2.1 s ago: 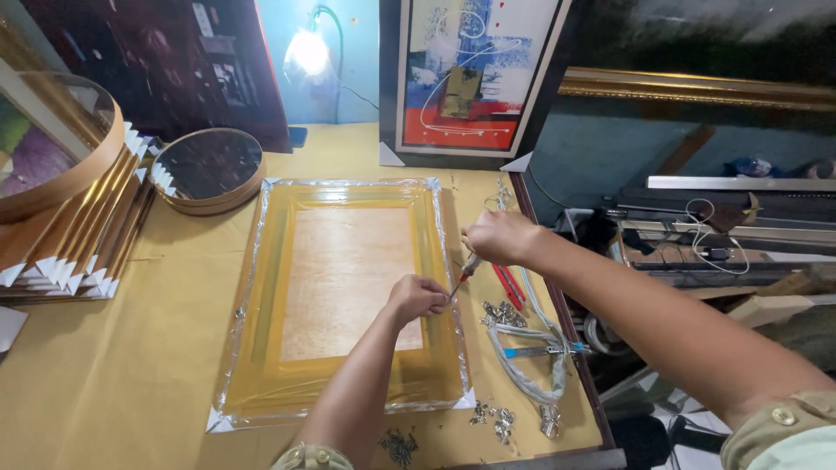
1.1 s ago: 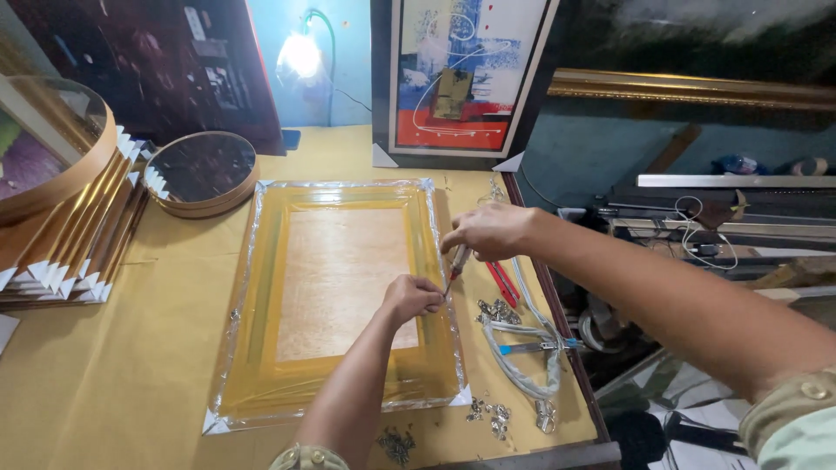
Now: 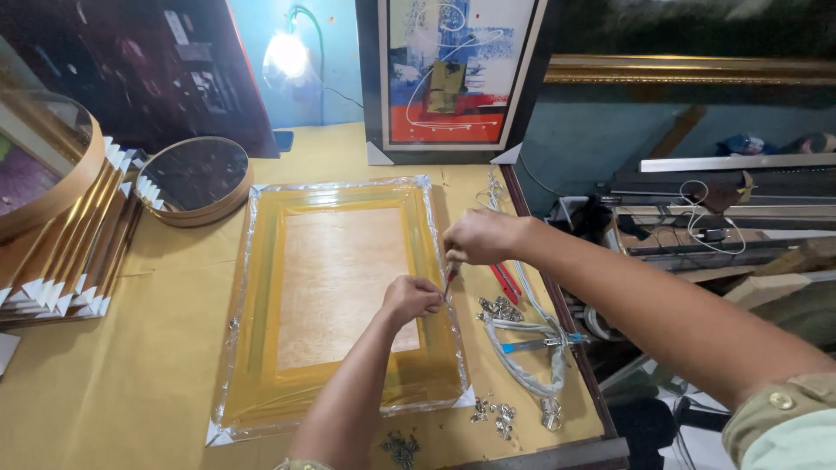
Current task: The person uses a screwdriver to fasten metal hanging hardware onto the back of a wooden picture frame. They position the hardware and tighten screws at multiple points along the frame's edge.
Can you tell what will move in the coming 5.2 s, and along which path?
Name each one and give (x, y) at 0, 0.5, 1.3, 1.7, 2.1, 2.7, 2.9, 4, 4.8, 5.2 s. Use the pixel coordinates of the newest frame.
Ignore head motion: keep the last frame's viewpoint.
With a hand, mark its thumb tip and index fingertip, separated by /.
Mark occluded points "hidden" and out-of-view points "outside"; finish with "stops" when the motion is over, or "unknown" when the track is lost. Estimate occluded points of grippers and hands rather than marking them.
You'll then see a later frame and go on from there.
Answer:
right hand: (449, 257)/(453, 261) (473, 256)/(454, 268) (478, 253)/(458, 260) (456, 252)/(479, 266) (468, 248)/(462, 263) (494, 267)/(483, 253) (481, 258)/(466, 261) (465, 263)/(465, 263) (466, 265)/(463, 266) (480, 268)/(463, 280)

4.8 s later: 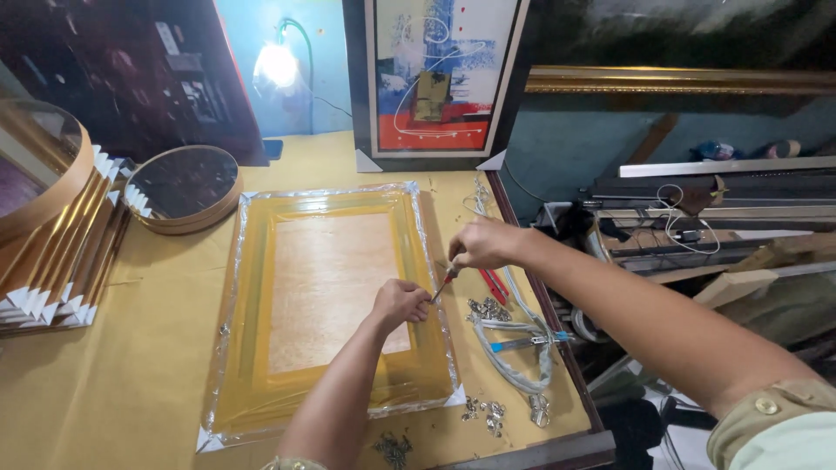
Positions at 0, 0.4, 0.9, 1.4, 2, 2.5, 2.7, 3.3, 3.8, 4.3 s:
left hand: (427, 297)/(430, 298) (424, 307)/(431, 301) (431, 310)/(432, 301) (442, 314)/(429, 302) stops
right hand: (454, 264)/(450, 266) (467, 266)/(451, 278) (444, 266)/(446, 267) (440, 275)/(443, 280) (453, 279)/(446, 284) (464, 274)/(448, 279) (448, 282)/(443, 289) (462, 275)/(445, 283) (452, 267)/(455, 274) (441, 281)/(436, 289)

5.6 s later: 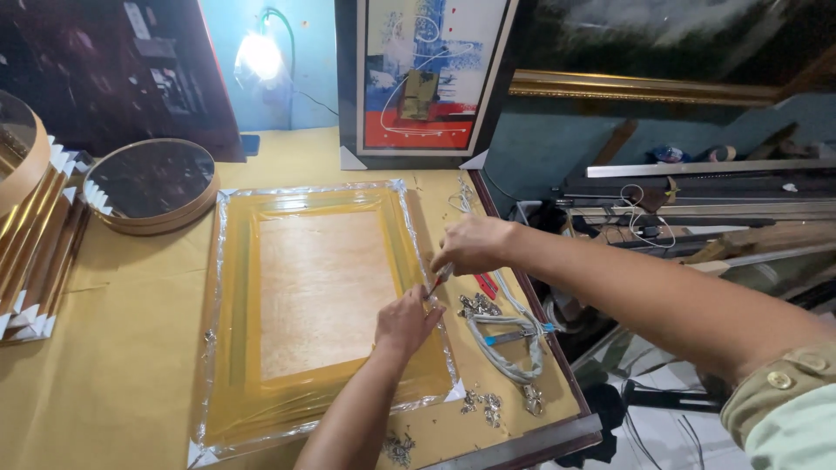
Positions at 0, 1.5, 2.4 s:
screwdriver with gray and red handle: (443, 273) (495, 264) (474, 262)
right hand: (455, 271)/(435, 274) (502, 284)/(504, 266) (488, 234)/(486, 236)

